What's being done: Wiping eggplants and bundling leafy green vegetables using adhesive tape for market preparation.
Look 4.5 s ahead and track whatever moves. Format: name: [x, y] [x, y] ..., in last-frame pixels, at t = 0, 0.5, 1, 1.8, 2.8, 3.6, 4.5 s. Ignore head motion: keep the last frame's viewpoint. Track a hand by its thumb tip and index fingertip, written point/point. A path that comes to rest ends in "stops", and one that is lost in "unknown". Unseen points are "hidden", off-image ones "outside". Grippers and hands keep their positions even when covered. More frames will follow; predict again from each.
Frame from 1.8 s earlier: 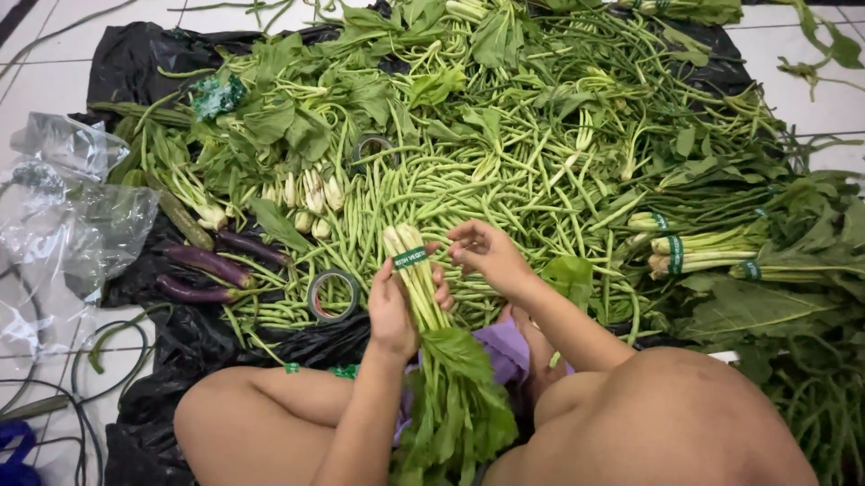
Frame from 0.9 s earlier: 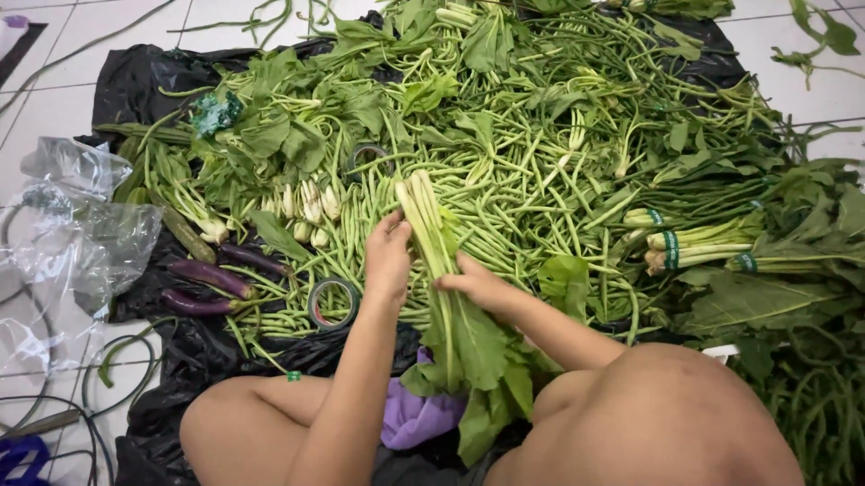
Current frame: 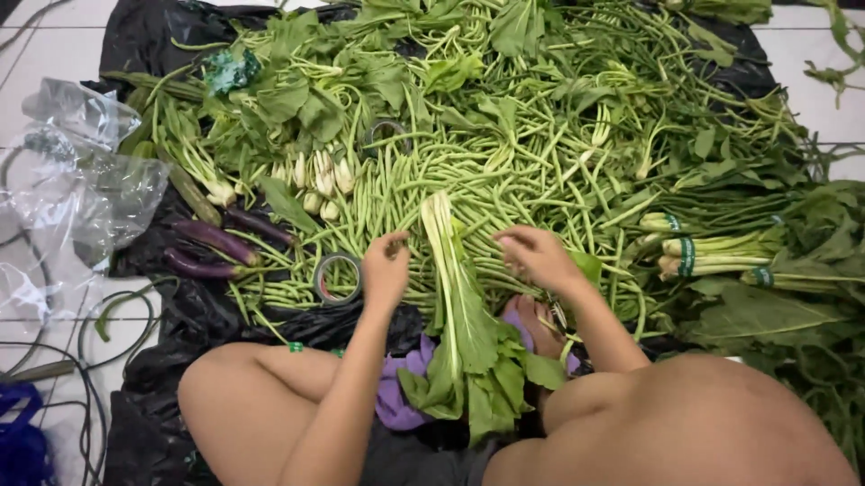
roll of green printed tape: [339, 278] [344, 274] [381, 247] [418, 274] [421, 277] [444, 286] [447, 288]
small black-handled scissors: hidden hidden hidden [596, 234] [458, 249] [481, 268] [484, 276]
left hand: [401, 252]/[406, 237] [369, 288]/[360, 279] [375, 262]/[382, 261] [406, 274]/[409, 271] [439, 287]/[428, 280] [428, 300]/[439, 303] [430, 302]/[441, 307]
right hand: [505, 241]/[497, 236] [541, 279]/[547, 258] [573, 311]/[577, 307] [557, 241]/[570, 240] [440, 257]/[433, 252] [465, 279]/[464, 283] [463, 284]/[461, 285]

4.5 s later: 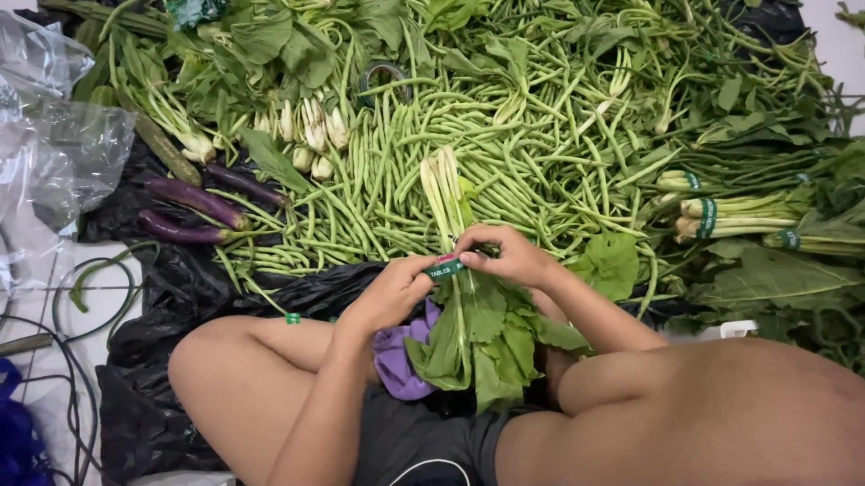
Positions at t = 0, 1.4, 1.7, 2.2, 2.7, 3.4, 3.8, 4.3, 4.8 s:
roll of green printed tape: [445, 266] [445, 266] [448, 268] [447, 268] [448, 268] [451, 266] [451, 266] [443, 241] [427, 248]
small black-handled scissors: [482, 250] [483, 250] [487, 249] [487, 249] [487, 249] [488, 249] [489, 248] [528, 198] [481, 250]
left hand: [425, 279]/[436, 284] [419, 276]/[449, 267] [422, 281]/[452, 265] [428, 284]/[454, 271] [434, 282]/[453, 269] [429, 280]/[449, 279] [426, 268]/[441, 288] [448, 278]/[450, 233] [456, 279]/[444, 236]
right hand: [460, 259]/[457, 259] [459, 261]/[455, 261] [463, 260]/[459, 260] [462, 261]/[458, 261] [464, 259]/[459, 260] [465, 259]/[459, 259] [465, 258]/[461, 259] [490, 208]/[482, 203] [452, 252]/[452, 247]

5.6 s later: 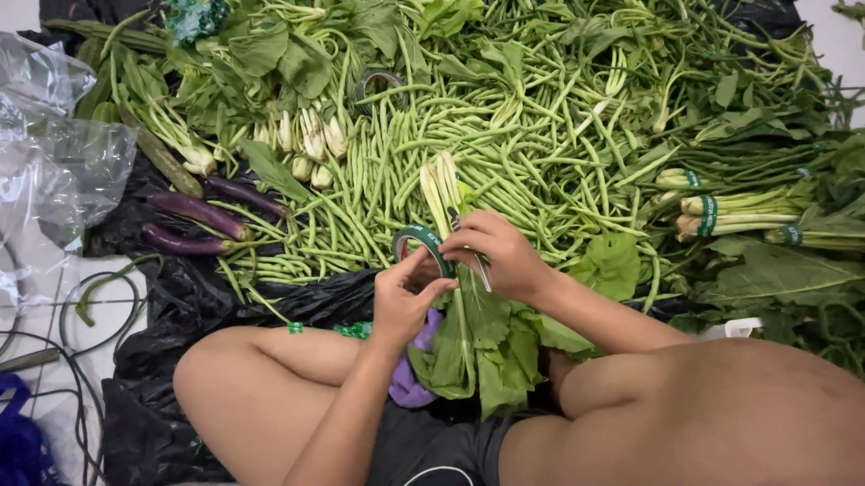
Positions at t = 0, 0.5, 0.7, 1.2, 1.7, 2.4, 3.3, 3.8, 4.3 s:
small black-handled scissors: [474, 258] [463, 256] [473, 256] [474, 256] [477, 255] [478, 255] [478, 261] [480, 260] [492, 257]
left hand: [455, 284]/[437, 245] [453, 283]/[436, 244] [460, 282]/[439, 241] [458, 281]/[434, 242] [458, 282]/[436, 241] [451, 279]/[430, 237] [454, 269]/[434, 233] [451, 266]/[433, 233] [443, 267]/[428, 234]

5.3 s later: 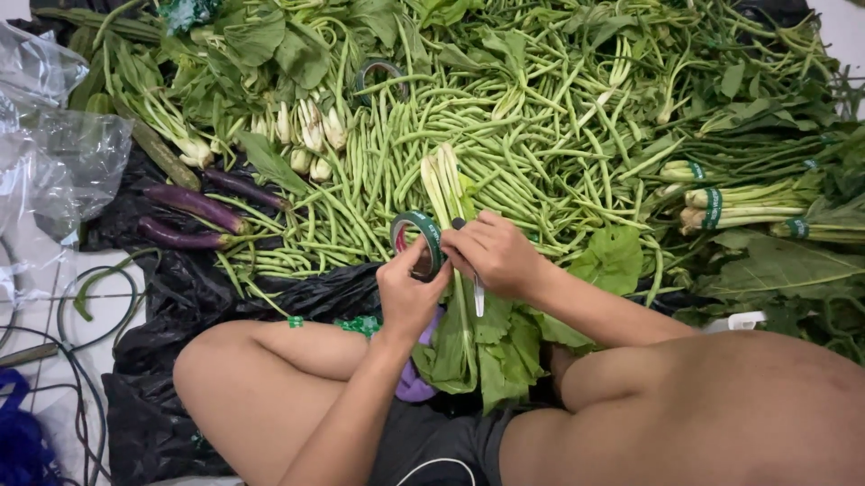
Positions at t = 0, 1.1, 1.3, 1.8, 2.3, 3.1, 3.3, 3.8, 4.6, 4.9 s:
small black-handled scissors: [472, 267] [481, 262] [482, 260] [475, 266] [479, 267] [474, 252] [474, 252] [483, 248] [475, 260] [484, 251]
right hand: [445, 241]/[438, 233] [448, 246]/[442, 241] [451, 243]/[443, 242] [443, 246]/[437, 236] [447, 243]/[442, 241] [446, 254]/[447, 249] [445, 255]/[448, 251] [449, 240]/[443, 227] [446, 254]/[443, 247] [453, 249]/[450, 246]

